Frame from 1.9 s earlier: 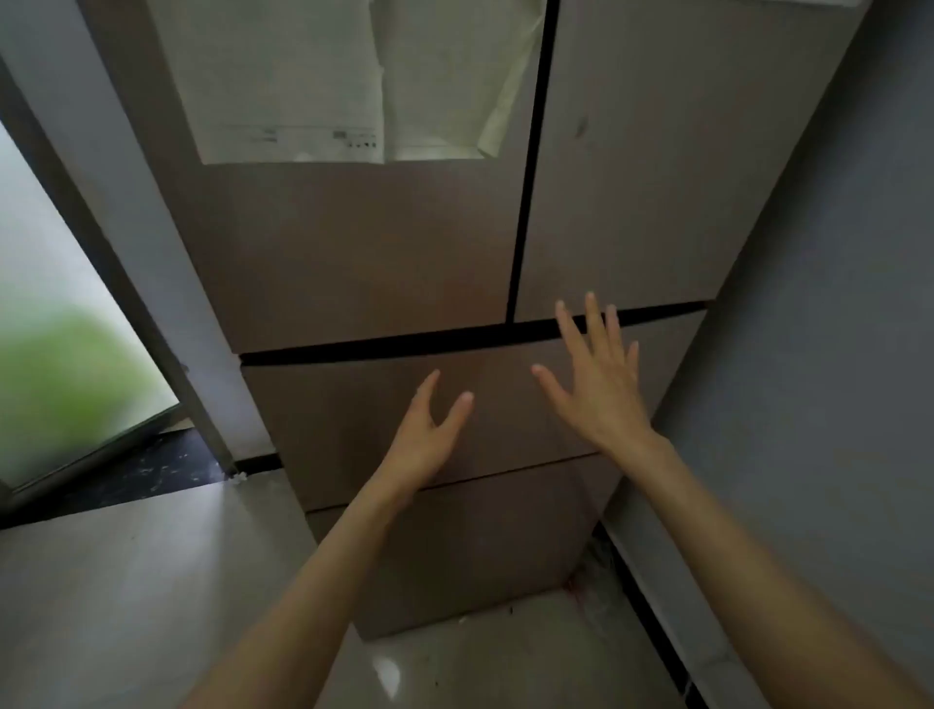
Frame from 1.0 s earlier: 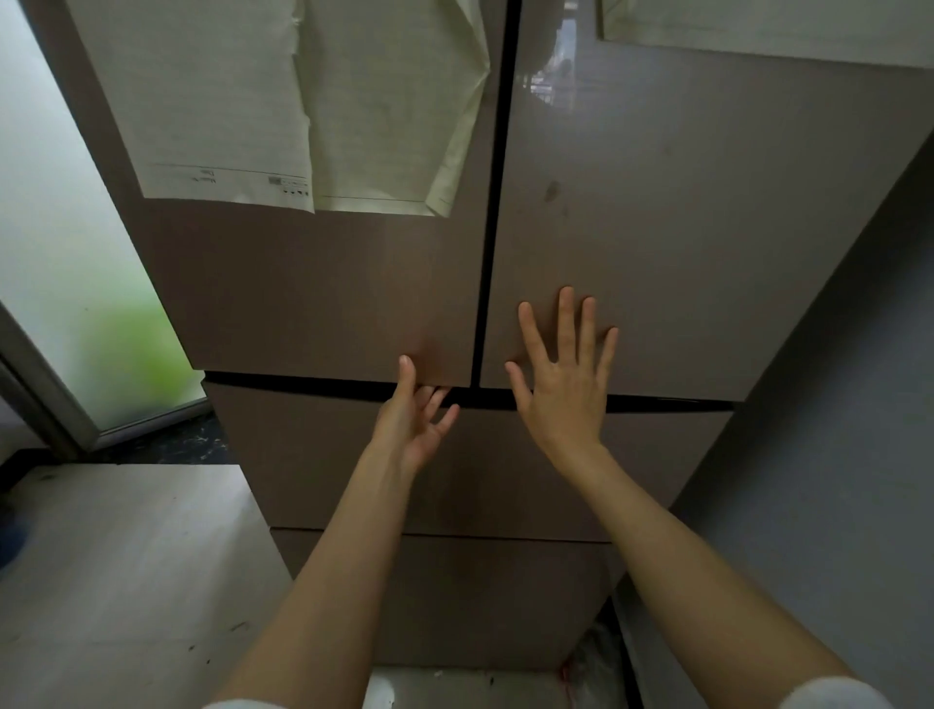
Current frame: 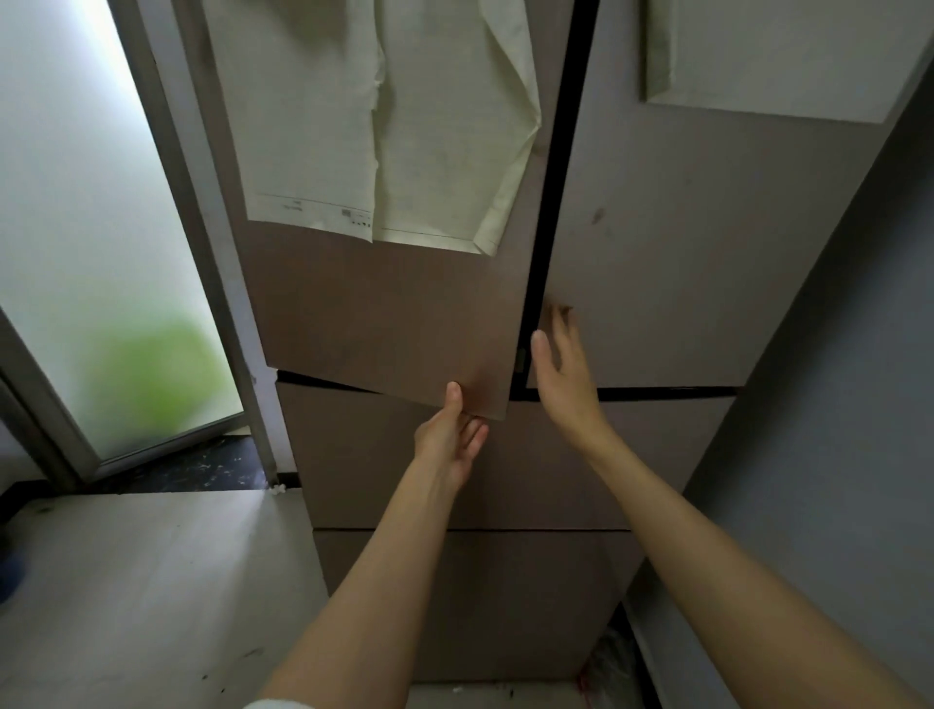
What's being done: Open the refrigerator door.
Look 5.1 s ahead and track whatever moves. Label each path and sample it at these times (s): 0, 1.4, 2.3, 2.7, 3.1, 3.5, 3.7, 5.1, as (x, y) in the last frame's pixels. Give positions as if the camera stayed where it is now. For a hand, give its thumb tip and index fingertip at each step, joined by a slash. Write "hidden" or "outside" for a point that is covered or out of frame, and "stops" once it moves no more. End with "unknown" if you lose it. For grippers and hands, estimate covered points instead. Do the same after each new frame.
left-hinged refrigerator door: (379, 219) (59, 177) (212, 204) stops
right-hinged refrigerator door: (708, 197) (708, 197) (708, 197) (708, 197) (708, 197) (746, 134) (778, 146) outside
left hand: (464, 387)/(473, 398) (97, 509)/outside (311, 427)/(317, 356) (527, 307)/(515, 276) (551, 196)/(544, 203) (531, 219)/(572, 226) (587, 262)/(617, 254) outside
right hand: (533, 331)/(553, 302) (157, 516)/(141, 454) (443, 375)/(460, 304) (588, 328)/(618, 268) (581, 308)/(611, 249) (580, 326)/(655, 259) (636, 348)/(731, 295) outside

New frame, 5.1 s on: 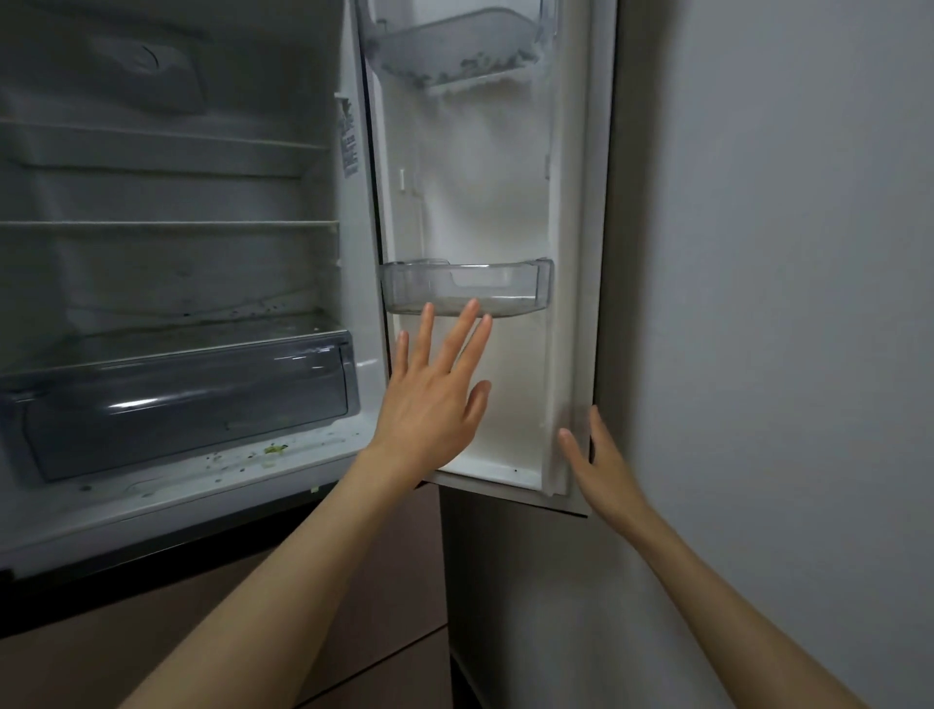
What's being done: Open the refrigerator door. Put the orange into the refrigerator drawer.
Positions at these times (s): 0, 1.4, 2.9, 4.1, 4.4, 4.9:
right-hinged refrigerator door: (489, 241) (413, 412) (413, 412) hidden hidden hidden
clear refrigerator drawer: (187, 406) (187, 406) (187, 413) (124, 465) (124, 465) hidden
left hand: (487, 375)/(483, 307) (140, 384)/(148, 388) (89, 390)/(123, 391) outside unknown
right hand: (557, 430)/(588, 402) (277, 357)/(282, 365) (278, 362)/(273, 367) outside outside unknown

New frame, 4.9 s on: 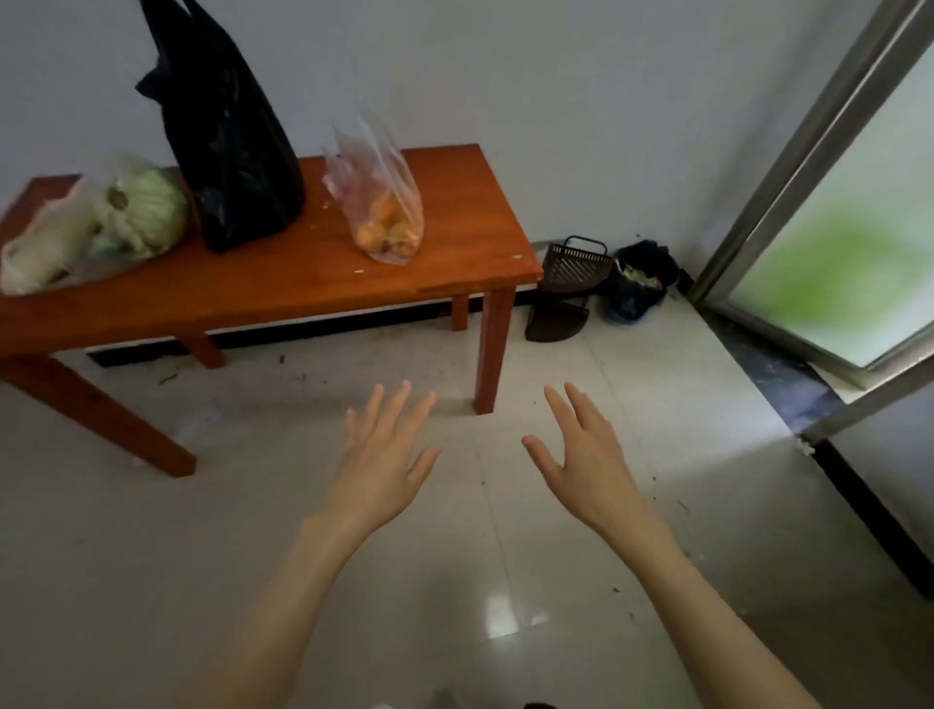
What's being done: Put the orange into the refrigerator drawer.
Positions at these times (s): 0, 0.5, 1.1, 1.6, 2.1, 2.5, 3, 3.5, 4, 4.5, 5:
clear plastic bag for oranges: (376, 197) (376, 197) (376, 197) (388, 218) (402, 216) (399, 223) (388, 228) (395, 233) (393, 225) (401, 227) (401, 227)
orange: hidden hidden hidden hidden hidden (402, 222) (381, 221) stops
orange: hidden hidden hidden (396, 203) (402, 206) (404, 215) (406, 219) stops
orange: hidden hidden hidden (377, 195) (383, 196) (385, 207) (378, 214) stops
left hand: (436, 437)/(429, 382) (363, 288)/(348, 254) (335, 154)/(309, 123) (361, 238)/(372, 237) (389, 193)/(393, 162) (372, 182)/(374, 192) (348, 196)/(356, 204) (352, 202)/(350, 201) (387, 251)/(398, 237) (411, 235)/(414, 225) (408, 257)/(415, 230)
right hand: (524, 431)/(549, 380) (434, 274)/(451, 241) (388, 134)/(384, 124) (392, 209)/(393, 215) (394, 221)/(415, 209) (401, 214)/(415, 245) (403, 219)/(423, 206) (418, 243)/(432, 216) (421, 218)/(418, 213) (422, 244)/(445, 225) (421, 231)/(448, 212)

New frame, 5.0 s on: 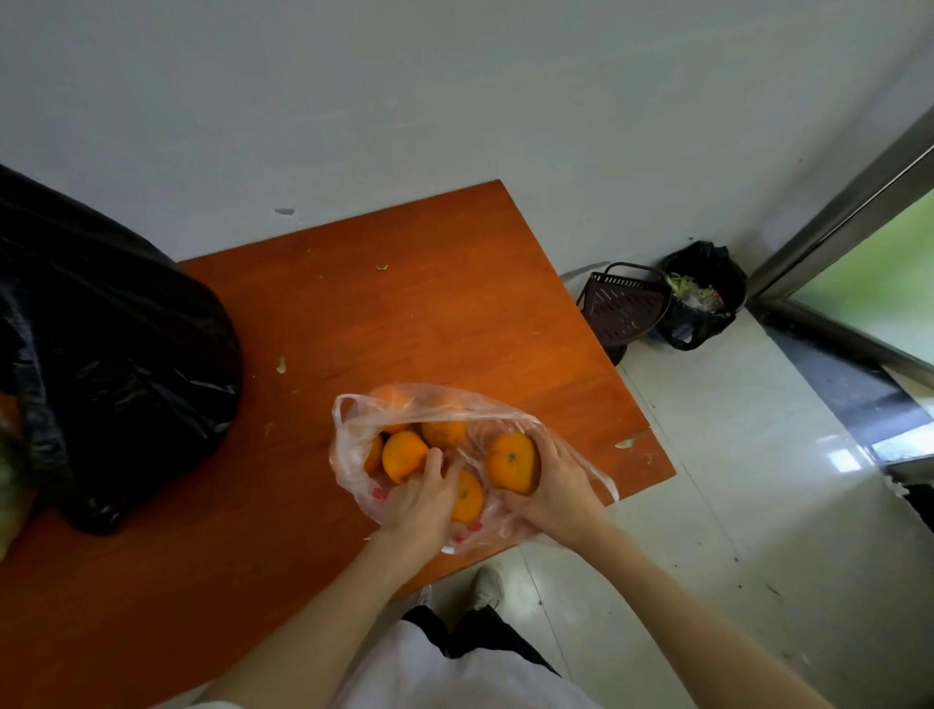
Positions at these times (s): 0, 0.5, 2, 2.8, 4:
orange: (464, 496) (481, 474) hidden hidden hidden
orange: (512, 462) (578, 485) hidden hidden hidden
left hand: (464, 515)/(464, 446) (521, 520)/(482, 425) unknown
right hand: (489, 486)/(522, 413) (537, 514)/(594, 450) unknown

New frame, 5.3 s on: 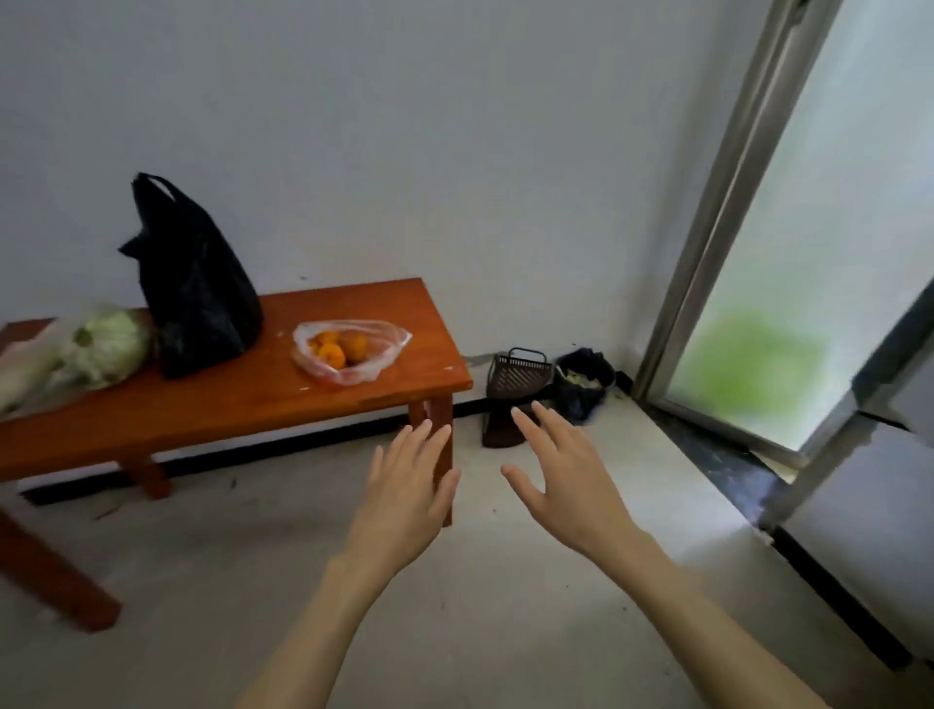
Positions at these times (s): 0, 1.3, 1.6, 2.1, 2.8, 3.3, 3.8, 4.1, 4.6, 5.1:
orange: (331, 355) (321, 319) (327, 337) (331, 343) (367, 303) (506, 389) (809, 627) outside hidden hidden
orange: (355, 346) (337, 309) (344, 329) (354, 338) (393, 297) (565, 427) outside outside hidden hidden
left hand: (455, 462)/(444, 414) (329, 335)/(333, 329) (339, 365)/(334, 347) (334, 366)/(337, 346) (379, 318)/(374, 300) (520, 400)/(525, 389) (832, 642)/(845, 618) outside unknown
right hand: (501, 462)/(514, 401) (350, 332)/(349, 334) (350, 351)/(349, 335) (358, 353)/(352, 338) (385, 317)/(412, 297) (572, 422)/(601, 436) outside outside unknown

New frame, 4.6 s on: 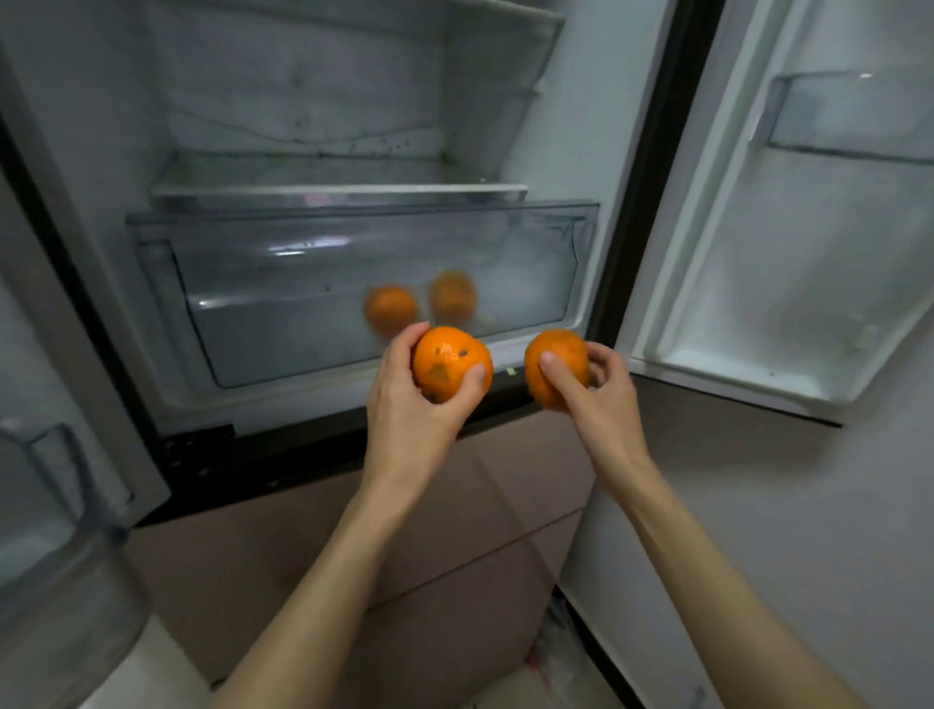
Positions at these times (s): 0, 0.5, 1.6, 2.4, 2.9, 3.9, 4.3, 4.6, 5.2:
orange: (451, 364) (414, 145) (443, 237) hidden hidden hidden hidden hidden hidden
orange: (558, 368) (507, 145) (573, 267) hidden hidden hidden hidden hidden hidden
left hand: (484, 365)/(430, 316) (440, 157)/(405, 110) (431, 226)/(400, 190) unknown
right hand: (540, 353)/(575, 336) (485, 139)/(510, 107) (473, 231)/(464, 196) outside unknown

